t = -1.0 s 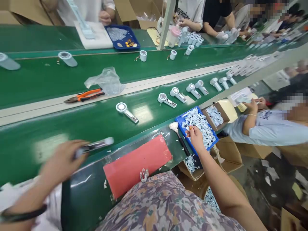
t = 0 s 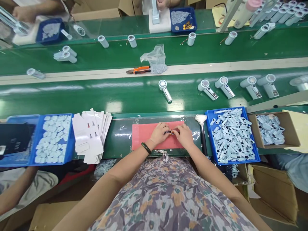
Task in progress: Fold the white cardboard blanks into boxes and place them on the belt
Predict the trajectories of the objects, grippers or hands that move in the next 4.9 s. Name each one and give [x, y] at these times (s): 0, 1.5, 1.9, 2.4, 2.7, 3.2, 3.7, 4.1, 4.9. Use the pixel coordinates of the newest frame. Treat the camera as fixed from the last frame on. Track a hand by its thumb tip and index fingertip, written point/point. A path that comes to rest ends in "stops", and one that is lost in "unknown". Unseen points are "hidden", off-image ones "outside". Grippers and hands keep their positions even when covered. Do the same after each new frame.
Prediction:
light blue handheld fan: [167, 132] [167, 136] [158, 97] [170, 93] stops
white cardboard box: hidden hidden hidden hidden hidden [91, 127] [112, 129] [125, 149] [143, 128]
flat white cardboard blank: hidden hidden hidden hidden hidden [69, 148] [78, 144] stops
left hand: [170, 133]/[171, 133] [166, 136]/[169, 133] [158, 94]/[163, 95] [118, 133]/[106, 124] [93, 138]/[82, 134] [86, 141]/[91, 130] [110, 146]/[119, 138] [123, 135]/[127, 122] [149, 143]/[139, 113]
right hand: [174, 131]/[174, 131] [173, 137]/[170, 131] [193, 143]/[190, 139] [164, 141]/[162, 139] [148, 140]/[146, 139] [109, 129]/[118, 122] [127, 134]/[128, 129] [143, 148]/[141, 146] [149, 142]/[145, 134]

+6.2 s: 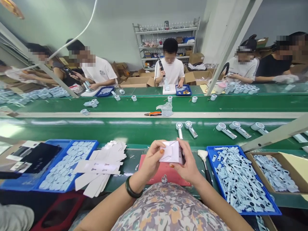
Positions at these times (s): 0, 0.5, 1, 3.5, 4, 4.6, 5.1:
white cardboard box: [171, 152] [174, 157] [166, 154] [177, 123] stops
white cardboard box: hidden hidden hidden [156, 163] [170, 146] [172, 154] [166, 154]
left hand: [162, 151]/[164, 149] [172, 157]/[174, 144] [158, 162]/[161, 137] unknown
right hand: [169, 163]/[176, 139] [173, 168]/[179, 143] [164, 165]/[170, 140] [155, 173]/[158, 172] [171, 149]/[174, 143] [177, 153]/[180, 138] [169, 151]/[166, 150]

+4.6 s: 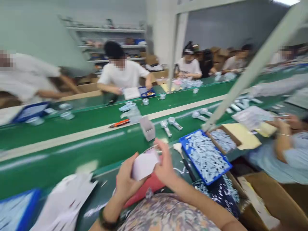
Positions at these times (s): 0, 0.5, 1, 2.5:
white cardboard box: [145, 164] [139, 168] [138, 169] [112, 191]
left hand: [146, 176]/[135, 156] [144, 180]/[137, 166] [128, 171]/[127, 165] [102, 191]/[105, 179]
right hand: [150, 162]/[149, 144] [141, 163]/[137, 164] [136, 183]/[136, 153] [103, 206]/[99, 176]

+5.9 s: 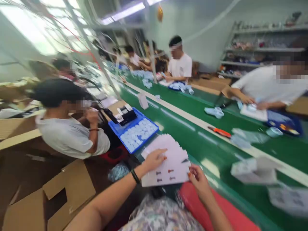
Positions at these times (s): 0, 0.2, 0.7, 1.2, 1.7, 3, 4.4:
white cardboard box: [166, 169] [181, 185] outside outside [237, 214] outside [197, 162]
left hand: [165, 160]/[167, 152] [177, 169]/[179, 160] [196, 206]/[196, 195] outside/[203, 210] [229, 228]/[213, 184] outside/[249, 230] [192, 166]/[193, 146]

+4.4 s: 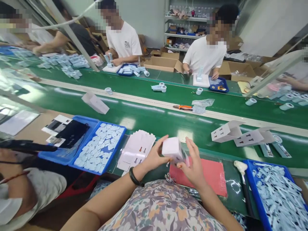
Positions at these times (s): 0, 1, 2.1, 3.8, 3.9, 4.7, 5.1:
white cardboard box: [174, 150] hidden hidden hidden [231, 131] stops
white cardboard box: hidden hidden [155, 183] [184, 176] [186, 175] [206, 182] [207, 173]
left hand: [171, 157]/[166, 136] [142, 167]/[135, 154] [156, 192]/[157, 172] [189, 188]/[177, 157] [186, 190]/[178, 160] [199, 172]/[195, 158] [186, 160]/[185, 144]

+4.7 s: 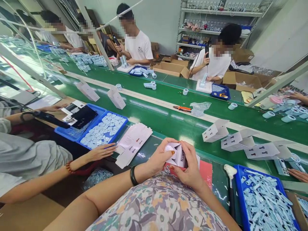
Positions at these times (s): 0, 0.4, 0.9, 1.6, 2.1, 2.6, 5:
white cardboard box: [176, 155] [178, 148] [177, 134] [201, 121] [203, 125] stops
white cardboard box: hidden hidden hidden hidden [137, 139] [146, 148] [196, 146]
left hand: [176, 154]/[176, 144] [167, 141]/[171, 132] [173, 141]/[167, 128] [157, 138]/[149, 129] [134, 148]/[136, 143] [141, 158]/[143, 150] [190, 155]/[195, 141]
right hand: [172, 163]/[181, 142] [175, 160]/[185, 138] [187, 145]/[186, 133] [196, 127]/[208, 125] [179, 137]/[181, 137] [161, 145]/[157, 144] [201, 143]/[201, 141]

